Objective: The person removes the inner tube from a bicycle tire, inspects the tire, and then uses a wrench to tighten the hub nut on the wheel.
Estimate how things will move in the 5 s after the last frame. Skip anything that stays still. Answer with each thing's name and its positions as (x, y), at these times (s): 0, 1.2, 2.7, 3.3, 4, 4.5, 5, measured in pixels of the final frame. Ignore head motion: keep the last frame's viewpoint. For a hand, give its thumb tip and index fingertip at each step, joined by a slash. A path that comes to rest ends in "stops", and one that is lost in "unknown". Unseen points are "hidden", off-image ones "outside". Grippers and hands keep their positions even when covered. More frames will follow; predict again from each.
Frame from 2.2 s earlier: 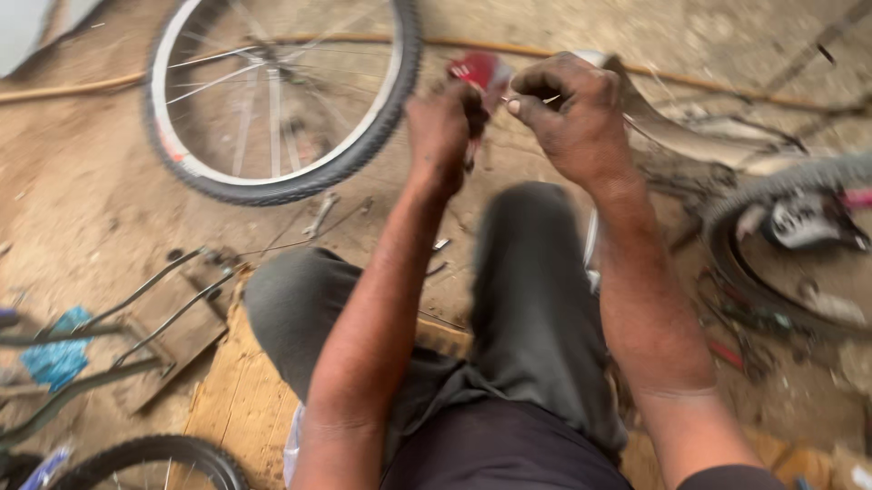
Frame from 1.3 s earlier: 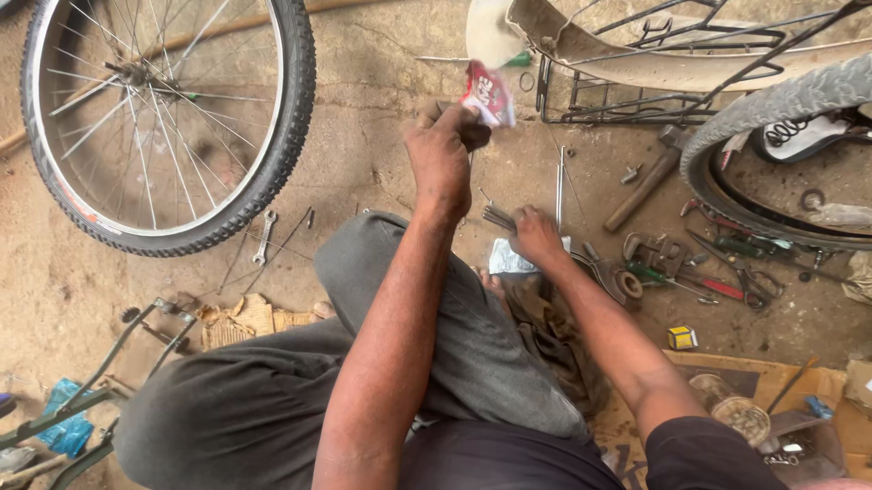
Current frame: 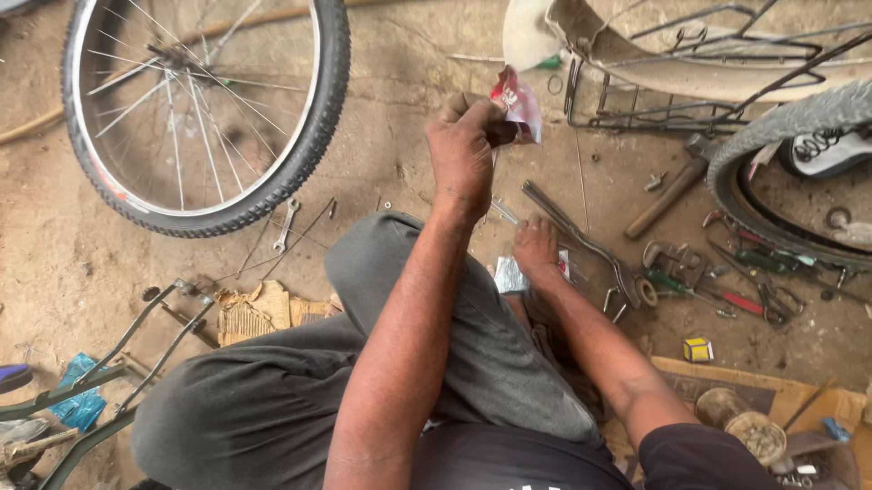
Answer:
red plastic packet: (514, 109) (327, 236) (302, 205) (278, 154) (267, 290) (270, 211) (321, 179)
bundle of metal spokes: (510, 215) (582, 39) hidden hidden hidden hidden hidden
small white packet with pink print: (525, 272) (295, 358) stops
left hand: (494, 106)/(497, 112) (321, 240)/(325, 245) (286, 207)/(293, 214) (305, 245)/(299, 213) (199, 250)/(242, 230) (279, 213)/(258, 206) (348, 180)/(323, 170)
right hand: (519, 232)/(524, 226) (619, 114)/(610, 105) (370, 251)/(351, 158) (279, 206)/(253, 164) (242, 230)/(211, 231) (274, 190)/(261, 168) (302, 191)/(300, 149)

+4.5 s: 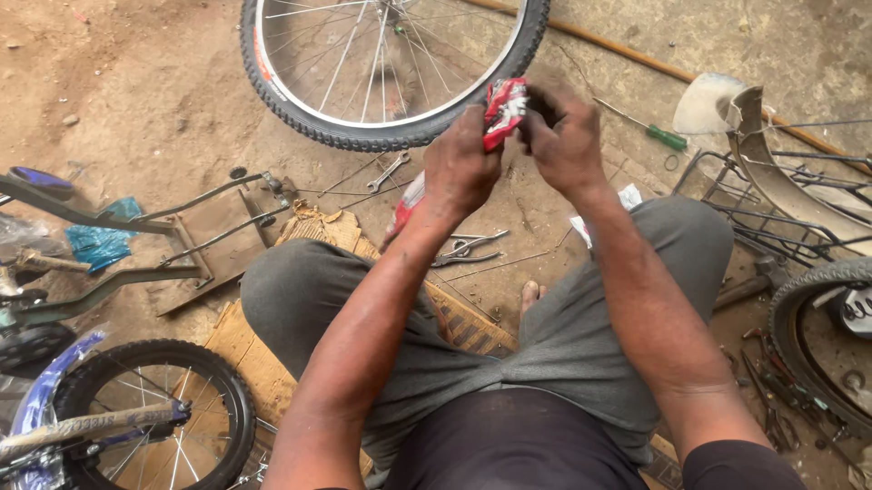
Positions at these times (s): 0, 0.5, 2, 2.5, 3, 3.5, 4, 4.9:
red plastic packet: (493, 125) (563, 119) (470, 211) (504, 222) (506, 214) (504, 214) (532, 211) (522, 153)
left hand: (504, 130)/(485, 117) (568, 134)/(552, 116) (557, 150)/(558, 127) (585, 132)/(591, 127) (594, 153)/(595, 147) (581, 132)/(582, 144) (586, 131)/(579, 108) (562, 108)/(539, 124)
right hand: (514, 110)/(506, 90) (578, 115)/(567, 88) (588, 121)/(580, 129) (594, 127)/(587, 114) (606, 140)/(599, 132) (600, 130)/(595, 122) (575, 99)/(576, 79) (670, 133)/(689, 123)

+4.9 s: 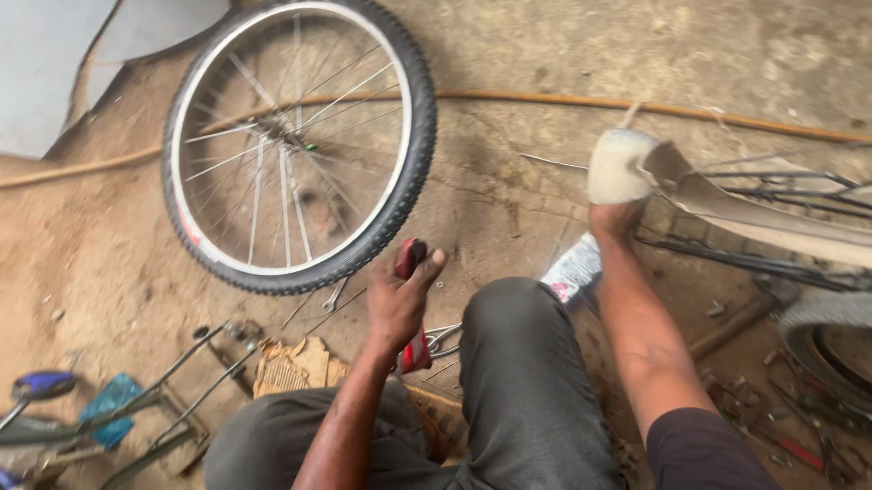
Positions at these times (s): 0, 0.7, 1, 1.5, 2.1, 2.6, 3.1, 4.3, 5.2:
red plastic packet: (414, 320) (389, 408) (322, 436) (316, 439) (363, 459) (361, 450) (367, 457) (358, 453) (346, 476)
left hand: (439, 259)/(425, 278) (400, 314)/(401, 317) (399, 348)/(389, 350) (397, 358)/(386, 324) (404, 366)/(418, 330) (354, 346)/(382, 344) (356, 333)/(392, 360) (363, 329)/(370, 329) (320, 373)/(338, 345)
right hand: (602, 174)/(619, 158) (434, 254)/(433, 244) (383, 323)/(372, 321) (380, 349)/(378, 341) (399, 373)/(375, 344) (384, 341)/(369, 313) (377, 356)/(370, 348) (368, 311)/(362, 317) (370, 310)/(376, 326)

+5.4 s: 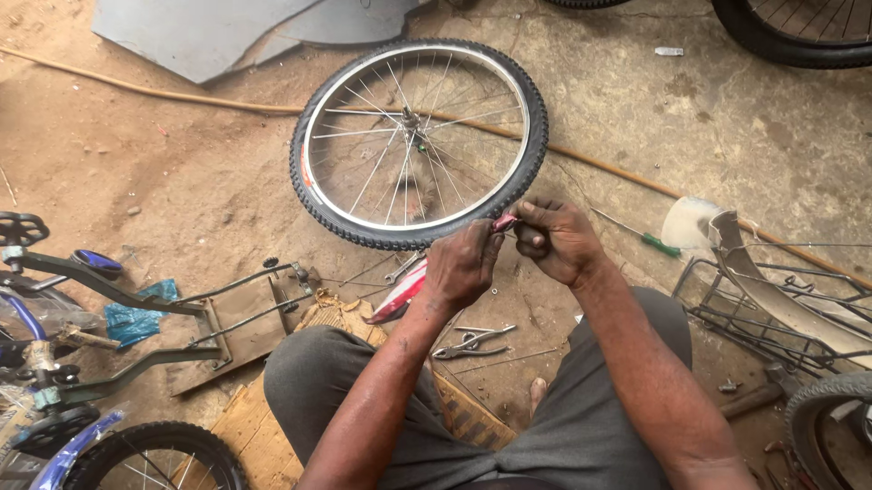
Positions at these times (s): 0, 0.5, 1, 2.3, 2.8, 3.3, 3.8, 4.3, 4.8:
red plastic packet: (406, 289) (438, 330) (408, 299) (699, 187) (660, 439) outside (784, 464) stops
long-handled metal freewheel wrench: hidden hidden hidden hidden (638, 382) (638, 382) (637, 390) (662, 436) (741, 254)
left hand: (502, 236)/(494, 230) (478, 223)/(471, 216) (499, 248)/(494, 244) (602, 184)/(608, 172) (640, 226)/(626, 221) (662, 248)/(646, 243) (576, 178)/(567, 167) (548, 218)/(539, 218) (390, 217)/(396, 229)
right hand: (527, 202)/(519, 211) (475, 238)/(465, 216) (519, 208)/(508, 205) (707, 209)/(714, 194) (657, 454)/(664, 452) outside (612, 387)/(601, 389) (676, 411)/(668, 412) (719, 283)/(717, 270)

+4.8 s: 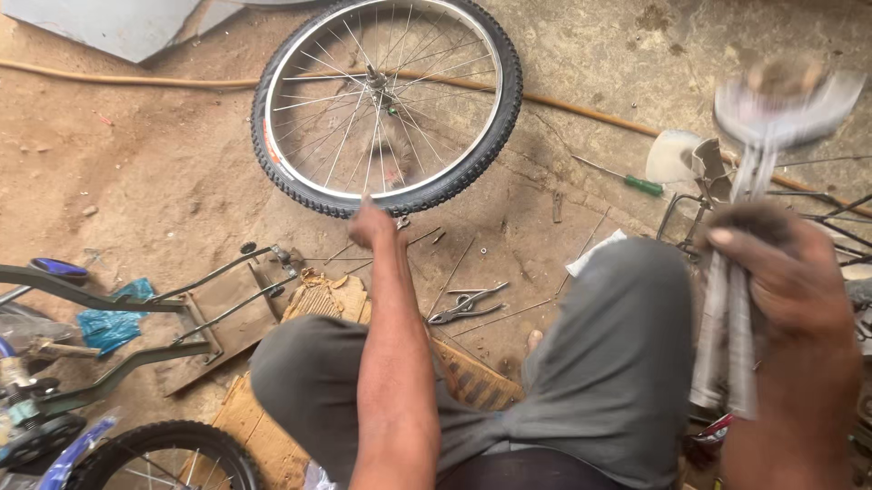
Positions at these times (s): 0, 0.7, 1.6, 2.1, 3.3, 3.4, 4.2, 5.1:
loose bicycle wheel with silver rim: (386, 95) (376, 73) hidden hidden (451, 178) (450, 179) (444, 173) (442, 176)
long-handled metal freewheel wrench: (749, 204) (524, 149) (745, 165) (812, 167) (687, 129) (681, 130) (612, 181) (597, 200)
left hand: (367, 196)/(375, 208) (359, 172)/(366, 168) unknown
right hand: (722, 234)/(719, 219) (533, 191)/(542, 145) (706, 181)/(754, 147) (756, 184)/(811, 155) (657, 148)/(677, 114) (653, 150)/(673, 115) (608, 187)/(611, 174) (599, 203)/(598, 187)

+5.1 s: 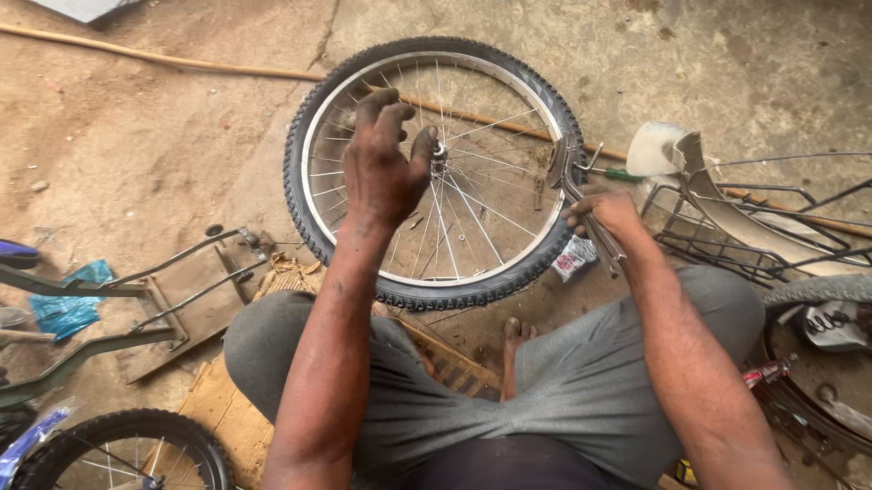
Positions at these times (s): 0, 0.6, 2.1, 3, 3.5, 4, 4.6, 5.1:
long-handled metal freewheel wrench: (579, 200) (546, 249) (419, 235) (406, 232) (429, 239) (437, 245) (472, 216) (466, 220)
left hand: (431, 131)/(410, 113) (420, 112)/(400, 103) (187, 99)/(198, 96) (196, 102)/(207, 106) (224, 101)/(232, 100) (244, 85)/(251, 90) (270, 77)/(277, 80) (284, 77)/(291, 79)
right hand: (579, 202)/(579, 186) (546, 255)/(543, 240) (426, 248)/(419, 223) (413, 247)/(406, 224) (432, 251)/(428, 230) (441, 255)/(437, 232) (470, 227)/(474, 206) (468, 230)/(468, 208)

